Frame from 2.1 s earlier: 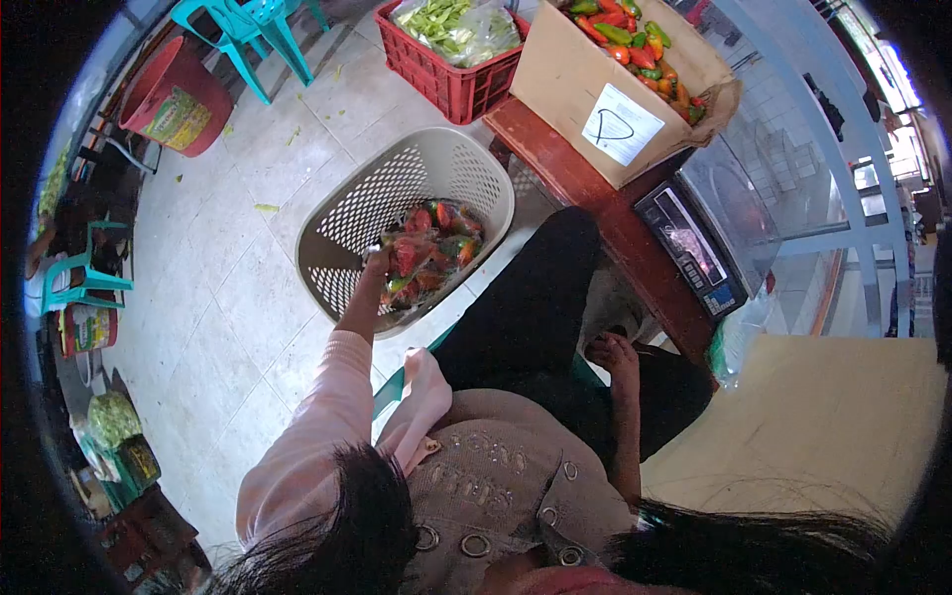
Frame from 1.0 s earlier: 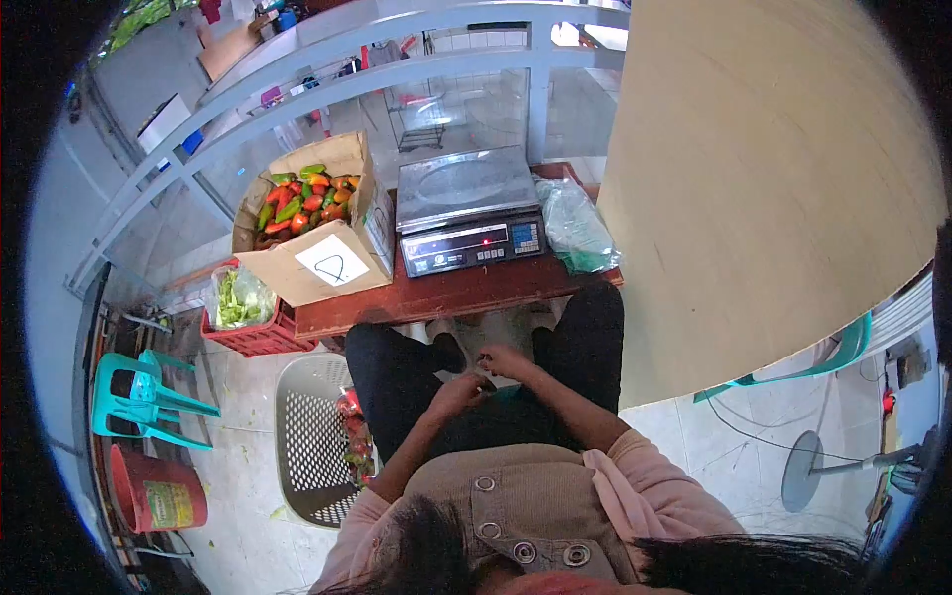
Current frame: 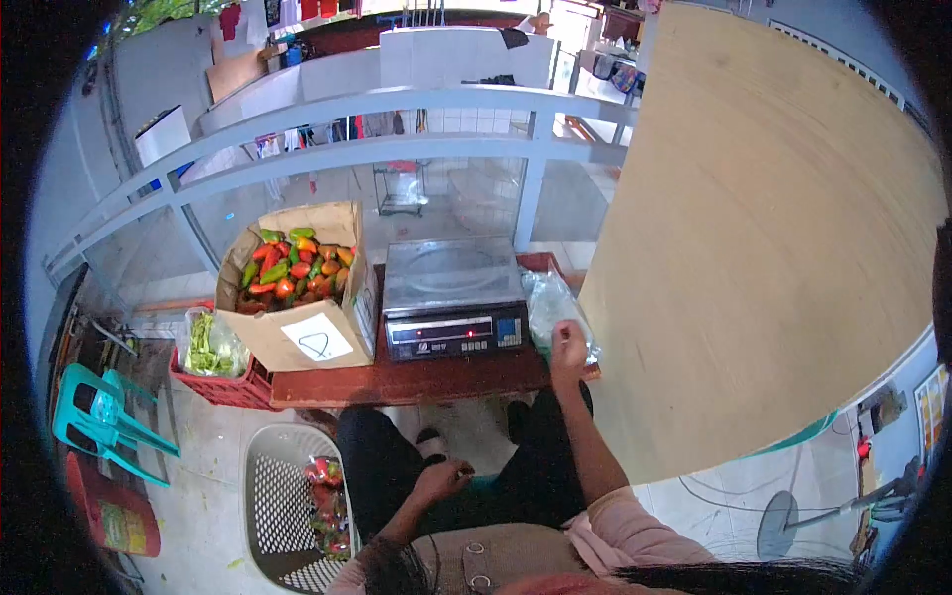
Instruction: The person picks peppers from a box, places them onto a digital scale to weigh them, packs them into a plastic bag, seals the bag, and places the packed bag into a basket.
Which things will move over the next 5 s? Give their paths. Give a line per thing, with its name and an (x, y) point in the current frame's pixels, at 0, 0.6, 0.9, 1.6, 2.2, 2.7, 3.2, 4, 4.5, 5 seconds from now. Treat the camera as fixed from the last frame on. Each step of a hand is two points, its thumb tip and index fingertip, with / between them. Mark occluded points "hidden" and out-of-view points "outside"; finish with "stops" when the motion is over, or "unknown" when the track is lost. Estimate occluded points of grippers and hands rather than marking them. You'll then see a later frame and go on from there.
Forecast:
clear plastic bag: hidden hidden (551, 313) (493, 351) (447, 427) (443, 439) (459, 463) (477, 447) (475, 444) (471, 429)
left hand: (468, 477)/(468, 469) (472, 475)/(471, 469) (469, 476)/(470, 469) (454, 439)/(461, 436) (434, 428)/(441, 430) (425, 427)/(436, 433) (424, 436)/(443, 435) (462, 433)/(461, 431) (460, 426)/(456, 434) (451, 418)/(453, 423)
right hand: (553, 331)/(560, 326) (548, 317)/(560, 308) (546, 315)/(549, 317) (490, 344)/(484, 345) (471, 418)/(466, 427) (467, 431)/(468, 436) (457, 458)/(456, 448) (479, 407)/(482, 413) (472, 409)/(471, 413) (480, 401)/(478, 408)

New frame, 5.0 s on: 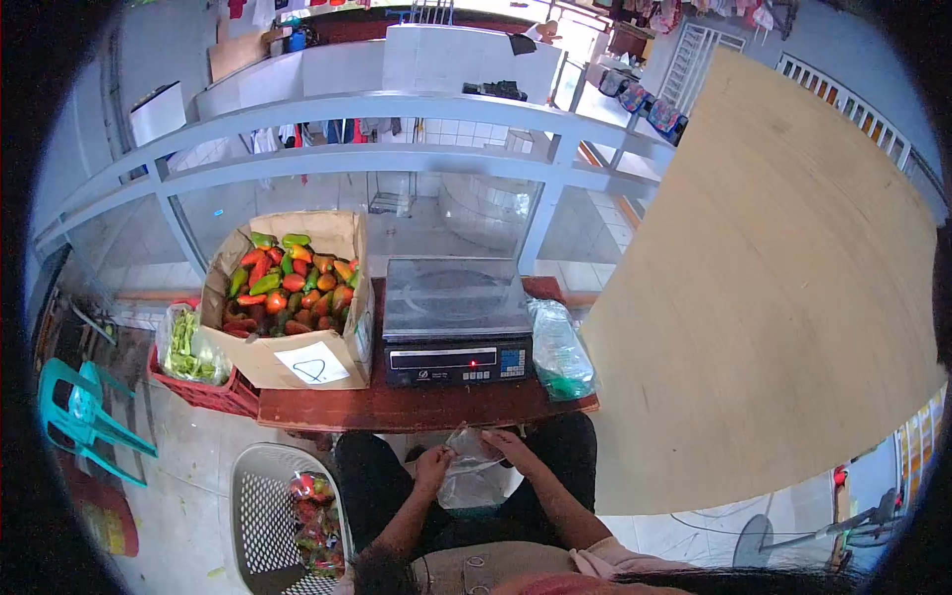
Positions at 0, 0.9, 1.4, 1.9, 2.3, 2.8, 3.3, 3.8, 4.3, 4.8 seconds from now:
left hand: (453, 451)/(453, 454) (470, 465)/(468, 470) (416, 437)/(426, 438) (443, 440)/(413, 418) (449, 448)/(447, 449) (434, 441)/(437, 448) (437, 441)/(441, 450) (446, 449)/(444, 457) (447, 449)/(433, 441) (467, 457)/(469, 456)
right hand: (484, 436)/(481, 442) (478, 438)/(472, 435) (480, 452)/(479, 452) (480, 444)/(482, 438) (486, 454)/(490, 448) (502, 425)/(501, 430) (505, 424)/(504, 429) (502, 425)/(501, 432) (500, 425)/(500, 433) (464, 446)/(468, 451)

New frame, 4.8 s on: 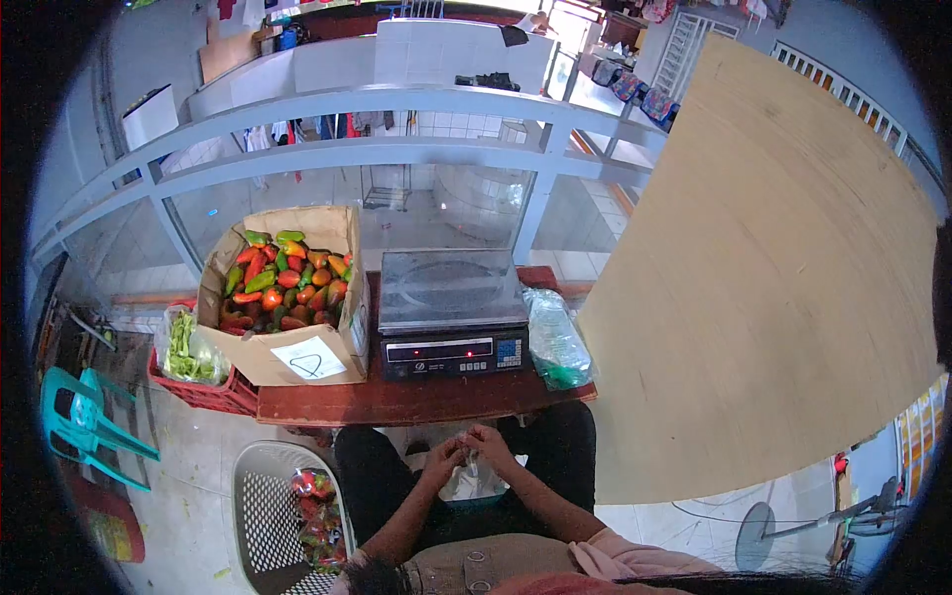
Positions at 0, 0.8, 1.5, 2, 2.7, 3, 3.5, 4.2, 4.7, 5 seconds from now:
clear plastic bag: (474, 472) (473, 473) (470, 464) (462, 457) (443, 455) (481, 454) (439, 455) (468, 464) (474, 446) (471, 437)
left hand: (465, 448)/(467, 447) (471, 458)/(465, 454) (456, 444)/(456, 446) (434, 438)/(440, 435) (412, 442)/(411, 434) (469, 457)/(473, 454) (403, 463)/(398, 467) (465, 426)/(468, 423) (462, 420)/(470, 419) (454, 409)/(461, 407)
right hand: (462, 437)/(466, 442) (466, 438)/(473, 445) (485, 440)/(483, 433) (477, 443)/(478, 432) (468, 454)/(462, 441) (501, 434)/(500, 422) (480, 445)/(474, 439) (470, 392)/(472, 379) (242, 292)/(236, 270) (255, 290)/(258, 267)

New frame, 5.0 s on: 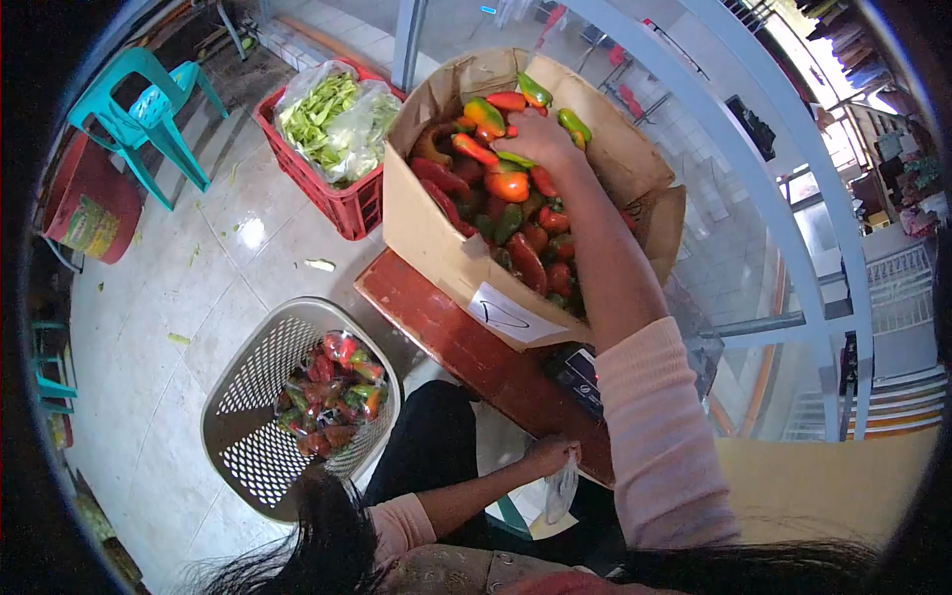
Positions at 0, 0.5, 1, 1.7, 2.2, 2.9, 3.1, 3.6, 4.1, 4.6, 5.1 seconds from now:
large red pepper: hidden hidden hidden (545, 137) (715, 254) (671, 344) stops
red and green pepper: hidden hidden hidden (538, 182) (538, 182) (538, 182) (538, 182) (547, 171) (695, 348) (687, 364) (687, 364)
small red pepper: hidden (576, 216) (576, 216) (576, 216) (576, 216) (576, 216) (576, 216) (624, 245) (666, 273) (701, 299) (693, 319)
right hand: (490, 148)/(511, 121) (534, 184)/(532, 167) (486, 138)/(474, 129) (558, 150)/(550, 149) (731, 264)/(728, 254) (690, 270)/(702, 258) (575, 214)/(583, 178) (558, 193)/(571, 165) (693, 355)/(701, 353) (706, 264)/(688, 281) (706, 309)/(705, 313)

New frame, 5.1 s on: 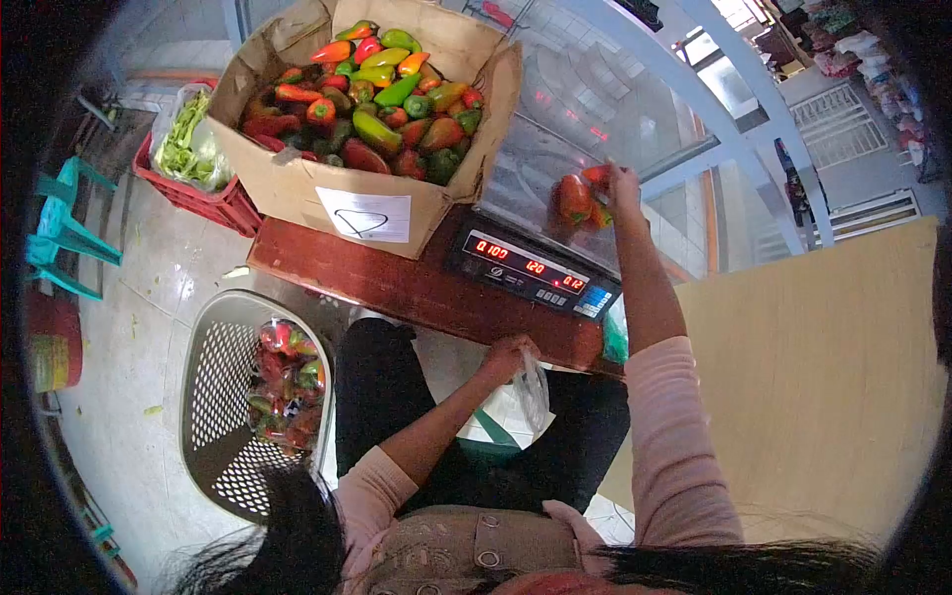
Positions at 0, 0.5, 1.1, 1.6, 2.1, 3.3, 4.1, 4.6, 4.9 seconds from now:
clear plastic bag: (531, 390) (530, 389) (532, 394) (530, 393) (527, 388) (501, 415) (495, 427) (498, 421) (496, 418)
green pepper: (375, 132) (375, 132) (375, 132) (366, 123) (607, 94) (619, 227) stops
left hand: (525, 353)/(535, 357) (524, 353)/(533, 355) (534, 357)/(537, 358) (533, 354)/(537, 355) (528, 354)/(532, 352) (503, 410)/(502, 404) (480, 418)/(477, 404) (479, 411)/(479, 395) (477, 403)/(476, 390)
right hand: (604, 159)/(607, 164) (604, 182)/(608, 175) (607, 143)/(604, 138) (369, 147)/(375, 121) (601, 97)/(610, 86) (512, 398)/(512, 383) (606, 264)/(637, 247) (563, 210)/(583, 175) (560, 208)/(573, 180)

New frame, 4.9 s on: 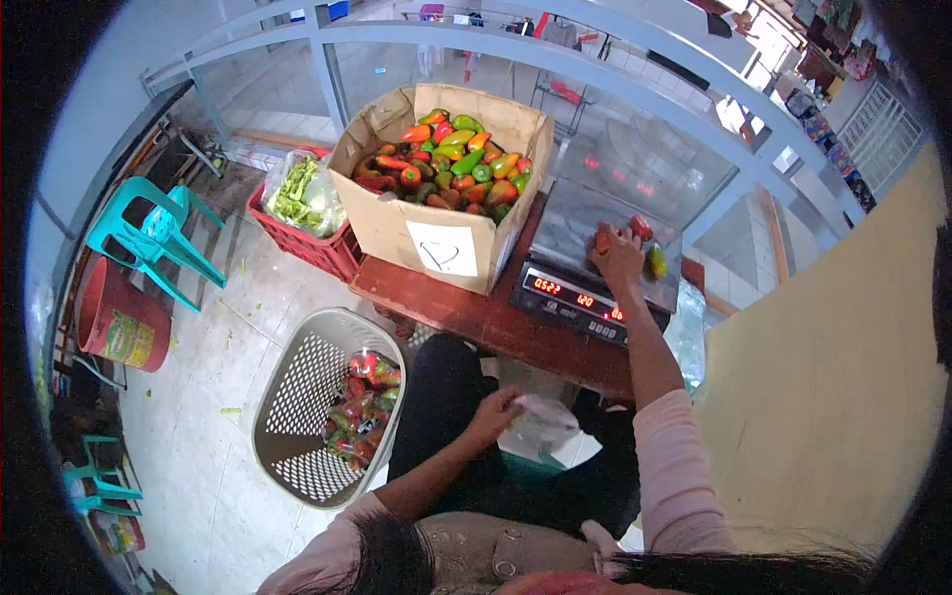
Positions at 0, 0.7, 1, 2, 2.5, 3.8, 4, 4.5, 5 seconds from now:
clear plastic bag: (540, 424) (489, 399) (509, 403) (536, 404) (540, 395) (552, 390) (556, 392) (569, 413) (548, 414)
large red pepper: (604, 239) (494, 423) (516, 404) (537, 382) (547, 371) (521, 397) (525, 400) hidden hidden
green pepper: (656, 263) (656, 263) (656, 263) (656, 263) (656, 263) (655, 261) (655, 260) (564, 432) hidden
left hand: (524, 407)/(525, 398) (475, 391)/(478, 388) (512, 429)/(512, 418) (544, 427)/(545, 412) (520, 427)/(511, 419) (521, 381)/(526, 387) (528, 384)/(532, 389) (555, 412)/(553, 407) (549, 412)/(546, 408)
right hand: (599, 247)/(606, 222) (499, 447)/(490, 411) (541, 400)/(519, 390) (535, 415)/(546, 409) (537, 393)/(544, 371) (655, 270)/(659, 249) (655, 273)/(659, 254) (576, 442)/(580, 420) (542, 433)/(549, 414)

